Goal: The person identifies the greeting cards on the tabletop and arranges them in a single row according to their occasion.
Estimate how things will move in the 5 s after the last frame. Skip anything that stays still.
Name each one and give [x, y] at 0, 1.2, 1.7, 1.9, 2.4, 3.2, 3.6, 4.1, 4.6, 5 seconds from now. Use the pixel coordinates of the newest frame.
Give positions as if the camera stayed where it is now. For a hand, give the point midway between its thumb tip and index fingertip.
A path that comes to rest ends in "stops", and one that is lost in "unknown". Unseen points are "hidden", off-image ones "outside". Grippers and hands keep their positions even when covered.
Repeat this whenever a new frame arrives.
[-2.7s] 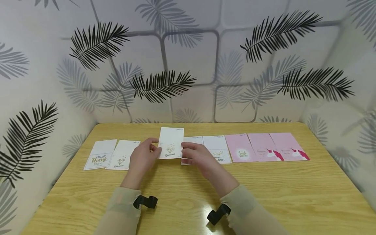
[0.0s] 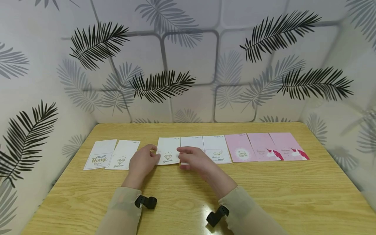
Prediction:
left hand: [161, 150] [161, 151] [149, 147] [132, 144] [121, 148] [123, 155] stops
right hand: [179, 150] [175, 153] [170, 149] [159, 149] [141, 152] [136, 155] [134, 156] [133, 155] [132, 155] [129, 157]

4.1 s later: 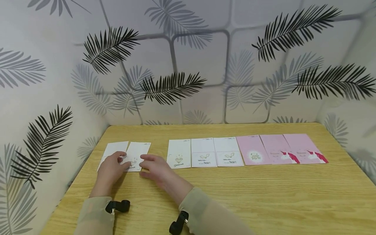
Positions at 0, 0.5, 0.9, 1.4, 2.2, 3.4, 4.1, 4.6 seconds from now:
white greeting card with gold diamond: [136, 156] [135, 155] [134, 154] [143, 147] [154, 143] [155, 150] stops
left hand: [134, 156] [133, 155] [133, 155] [135, 150] [147, 143] [150, 149] [150, 152] [151, 153]
right hand: [144, 157] [143, 156] [140, 159] [151, 154] [164, 148] [167, 152] stops

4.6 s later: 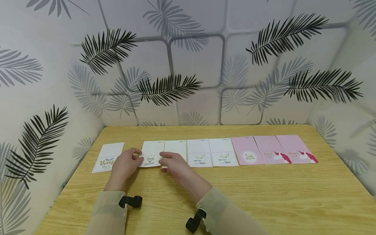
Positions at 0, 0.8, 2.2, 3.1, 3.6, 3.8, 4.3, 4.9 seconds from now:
left hand: [147, 154] [147, 154] [112, 150] [107, 158] [108, 161] stops
right hand: [162, 155] [158, 157] [138, 152] [125, 160] [121, 163] stops

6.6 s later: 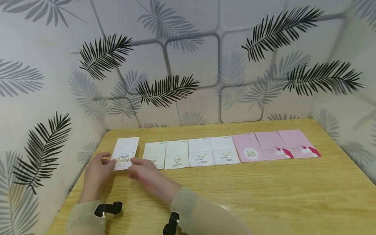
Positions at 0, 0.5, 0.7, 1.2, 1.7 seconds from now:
left hand: [120, 154] [126, 154] [125, 156] stops

